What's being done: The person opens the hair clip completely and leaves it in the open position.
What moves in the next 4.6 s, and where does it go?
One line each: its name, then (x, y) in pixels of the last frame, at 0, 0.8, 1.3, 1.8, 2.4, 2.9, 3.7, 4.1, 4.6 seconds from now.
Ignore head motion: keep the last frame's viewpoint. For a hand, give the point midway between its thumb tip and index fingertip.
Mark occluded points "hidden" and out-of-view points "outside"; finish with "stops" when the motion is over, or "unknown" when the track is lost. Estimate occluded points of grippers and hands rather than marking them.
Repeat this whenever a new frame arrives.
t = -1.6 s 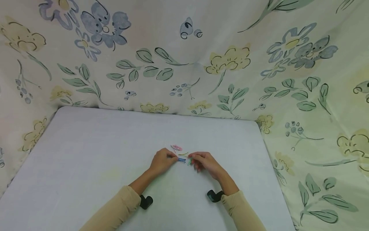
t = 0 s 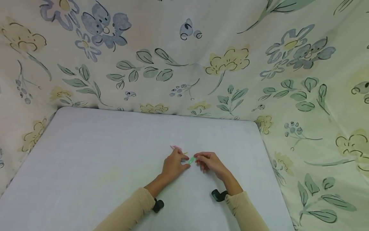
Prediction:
left hand: (189, 164) (189, 164) (189, 163) (188, 162) (186, 161) (186, 158) stops

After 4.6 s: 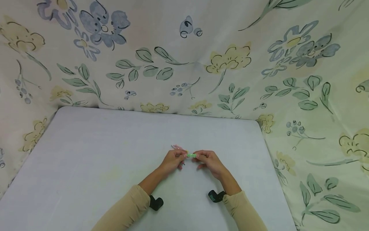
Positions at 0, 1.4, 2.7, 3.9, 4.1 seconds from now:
left hand: (187, 156) (185, 158) (198, 162) stops
right hand: (194, 157) (197, 154) (209, 157) (205, 160) (205, 159)

